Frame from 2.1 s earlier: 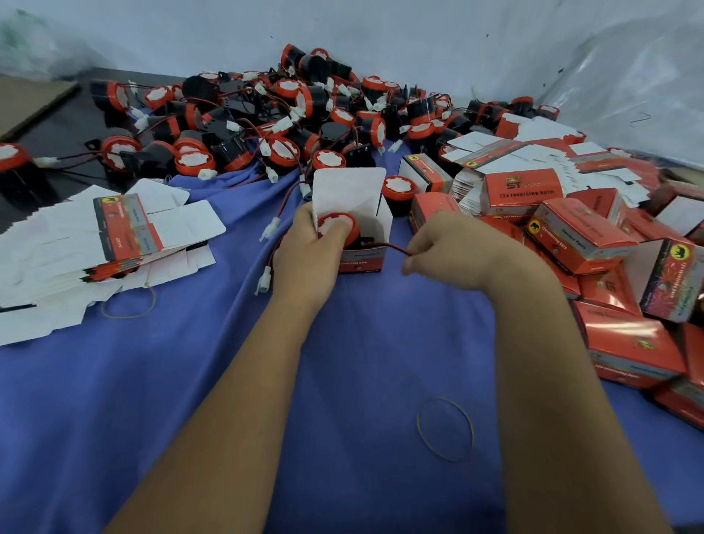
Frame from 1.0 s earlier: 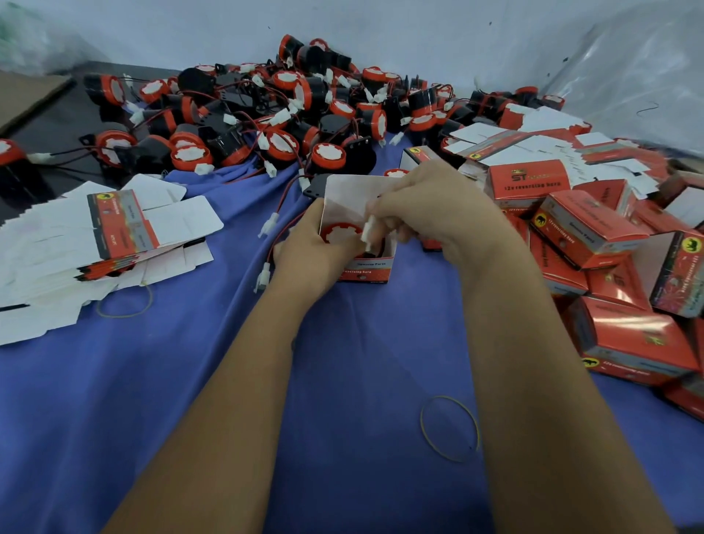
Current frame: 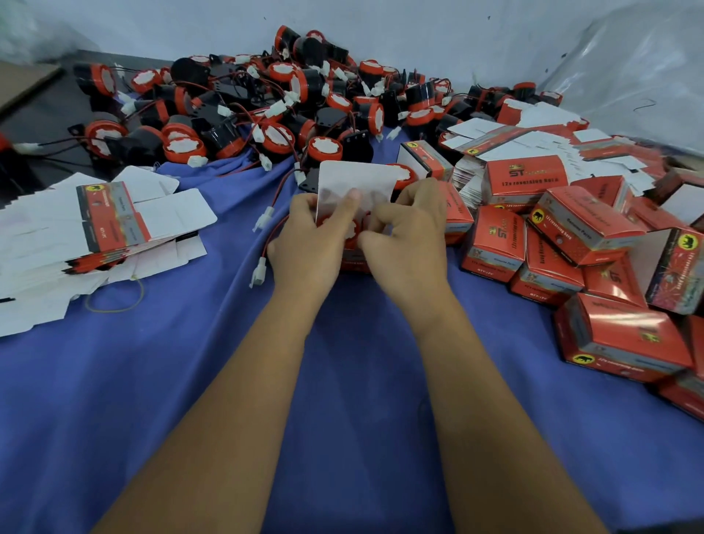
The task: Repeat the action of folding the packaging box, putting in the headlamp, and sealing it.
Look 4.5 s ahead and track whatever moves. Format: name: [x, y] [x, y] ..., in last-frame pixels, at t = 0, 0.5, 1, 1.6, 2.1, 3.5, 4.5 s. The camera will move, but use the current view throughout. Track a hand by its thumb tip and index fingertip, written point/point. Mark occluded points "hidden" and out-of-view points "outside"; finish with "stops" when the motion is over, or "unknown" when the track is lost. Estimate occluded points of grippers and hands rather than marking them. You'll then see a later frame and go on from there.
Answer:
red packaging box: [352, 240] [346, 236] [341, 239] [352, 234] [360, 229] [435, 223] [435, 223]
red packaging box: [112, 216] [112, 216] [112, 216] [112, 216] [112, 216] [99, 208] [330, 176]
left hand: [356, 188]/[342, 200] [326, 184]/[361, 200] [311, 219]/[334, 194] [341, 223]/[346, 197] [344, 240]/[354, 218] [183, 243]/[179, 218] [289, 172]/[275, 145]
right hand: [368, 235]/[375, 248] [359, 224]/[374, 198] [378, 221]/[361, 212] [362, 229]/[362, 204] [376, 228]/[376, 221] [255, 238]/[250, 210] [364, 212]/[361, 189]

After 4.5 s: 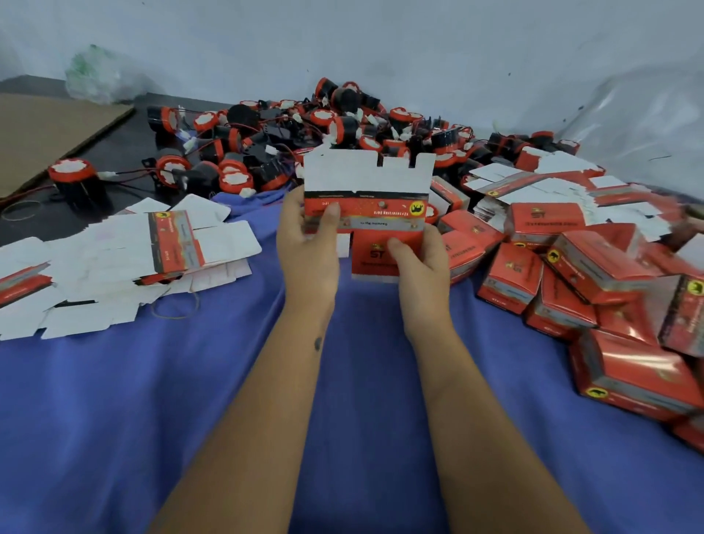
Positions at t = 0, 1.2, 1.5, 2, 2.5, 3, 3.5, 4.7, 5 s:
red packaging box: [368, 215] [367, 254] [365, 258] [368, 263] [369, 261] [369, 263] [376, 268] [378, 243] [376, 241]
left hand: [330, 208]/[321, 186] [347, 207]/[349, 188] [347, 227]/[359, 200] [344, 221]/[356, 196] [339, 235]/[344, 205] [342, 235]/[345, 197] [355, 238]/[364, 231] [361, 229]/[356, 192] [358, 226]/[372, 227]
right hand: [392, 245]/[391, 225] [382, 230]/[382, 215] [381, 242]/[376, 232] [390, 254]/[382, 220] [388, 250]/[376, 229] [383, 254]/[383, 224] [389, 241]/[387, 239] [402, 221]/[391, 197] [416, 224]/[402, 246]

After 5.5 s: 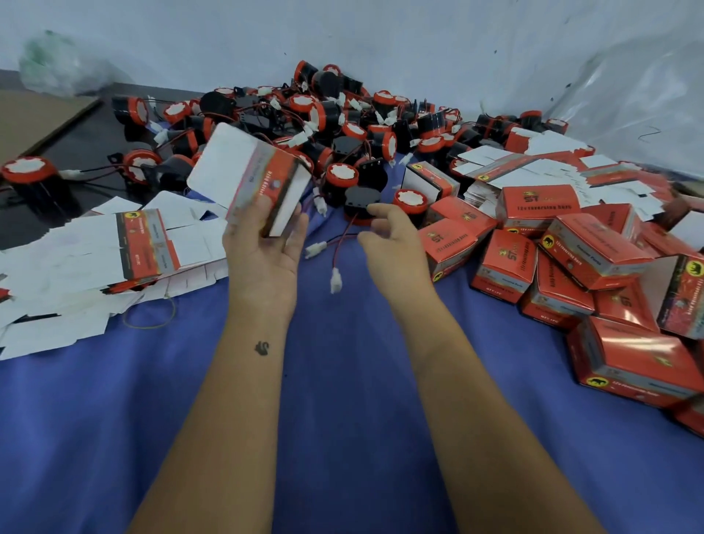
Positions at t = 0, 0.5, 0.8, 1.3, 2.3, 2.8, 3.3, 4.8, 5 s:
red packaging box: [264, 187] [290, 199] [295, 199] [326, 200] [310, 201] [311, 202] [361, 231] [358, 255] [360, 257]
red and black headlamp: [361, 204] [349, 197] [359, 200] [365, 273] [348, 262] [376, 251] [382, 245] [353, 255] [355, 256]
left hand: [268, 200]/[269, 189] [295, 209]/[295, 203] [305, 211]/[294, 210] [351, 224]/[306, 215] [332, 224]/[286, 214] [336, 227]/[295, 215] [365, 278]/[351, 234] [341, 242]/[351, 225] [342, 243]/[350, 227]
right hand: [367, 236]/[368, 205] [326, 217]/[342, 190] [346, 206]/[370, 189] [366, 244]/[376, 246] [351, 274]/[347, 236] [354, 266]/[382, 242] [354, 256]/[380, 226] [363, 230]/[364, 208] [378, 237]/[381, 214]

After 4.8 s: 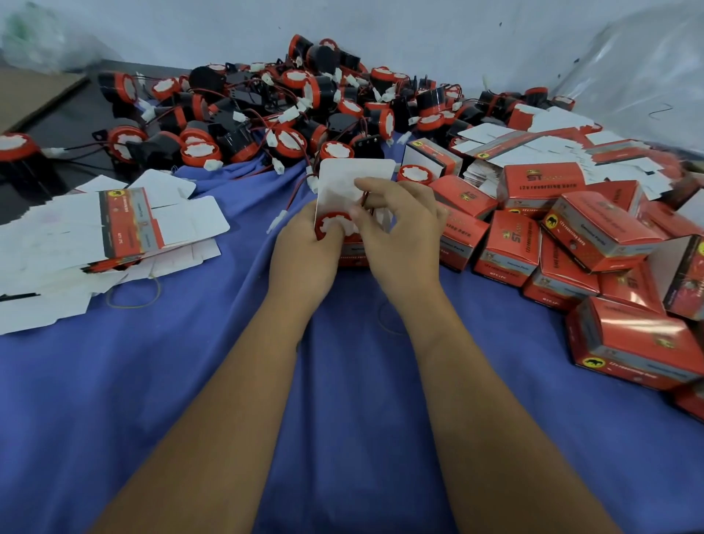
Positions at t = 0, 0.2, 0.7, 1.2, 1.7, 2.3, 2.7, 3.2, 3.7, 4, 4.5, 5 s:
left hand: [332, 220]/[343, 203] [334, 221]/[342, 205] [345, 217]/[346, 203] [339, 216]/[343, 212] [336, 218]/[345, 195] [331, 224]/[346, 206] [346, 248]/[344, 207] [340, 231]/[342, 204] [326, 229]/[329, 198] [329, 228]/[332, 203] [338, 249]/[339, 200] [344, 246]/[350, 201]
right hand: [354, 207]/[356, 183] [371, 215]/[374, 190] [385, 222]/[387, 190] [383, 211]/[396, 170] [375, 224]/[415, 172] [386, 226]/[371, 223] [366, 248]/[364, 212] [367, 235]/[366, 212] [374, 236]/[375, 231] [375, 235]/[378, 234] [381, 234]/[383, 231] [383, 232]/[380, 229]

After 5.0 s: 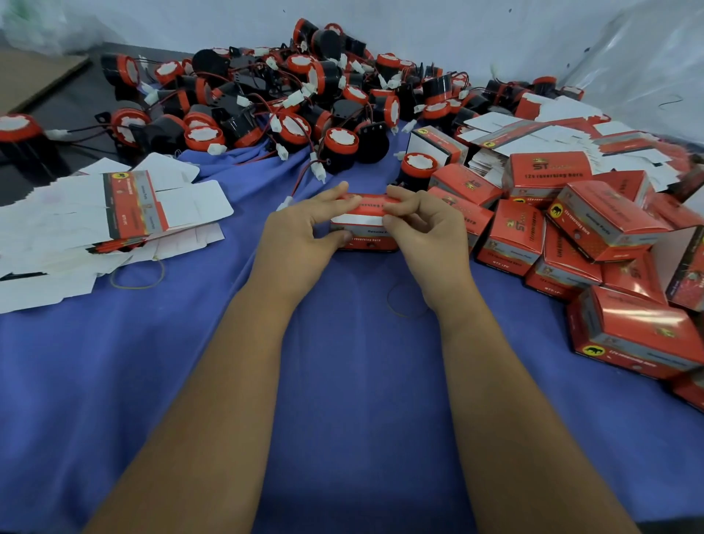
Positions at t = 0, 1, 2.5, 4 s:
red packaging box: [364, 222] [364, 223] [353, 219] [493, 181]
red packaging box: [135, 204] [135, 204] [135, 204] [255, 200]
left hand: [348, 232]/[354, 187] [347, 228]/[348, 201] [311, 194]/[308, 174] [286, 233]/[300, 227]
right hand: [387, 218]/[385, 215] [387, 225]/[386, 215] [373, 235]/[378, 195] [317, 237]/[304, 210]

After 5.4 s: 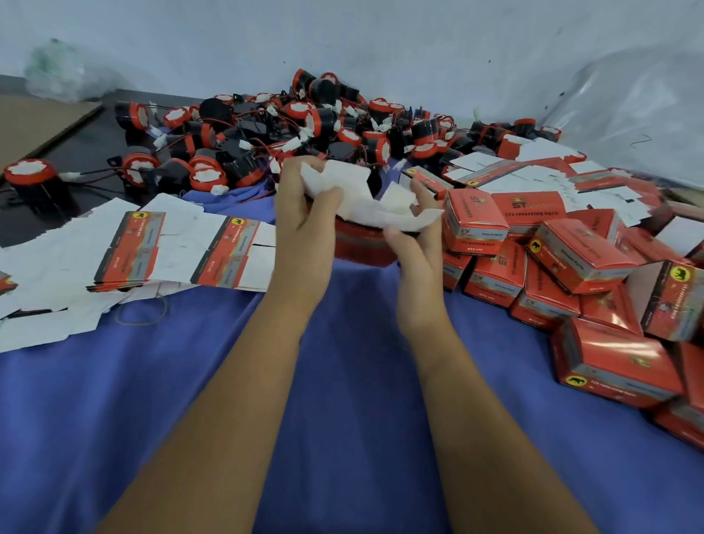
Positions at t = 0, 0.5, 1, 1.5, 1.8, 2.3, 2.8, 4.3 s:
red packaging box: [365, 218] [364, 244] [362, 252] [364, 260] [364, 260] [334, 268] [289, 193] [331, 224]
red and black headlamp: [406, 206] [406, 206] [406, 206] [406, 206] [406, 206] [406, 206] [409, 202] [331, 241]
left hand: [334, 191]/[335, 175] [348, 220]/[348, 188] [339, 231]/[349, 185] [349, 240]/[364, 226] [347, 219]/[349, 197] [325, 219]/[352, 223] [281, 202]/[266, 201] [331, 261]/[320, 215]
right hand: [384, 232]/[404, 186] [357, 227]/[377, 198] [382, 212]/[367, 200] [368, 241]/[369, 233] [374, 232]/[368, 216] [344, 235]/[324, 237] [376, 210]/[396, 187] [338, 263]/[324, 211]

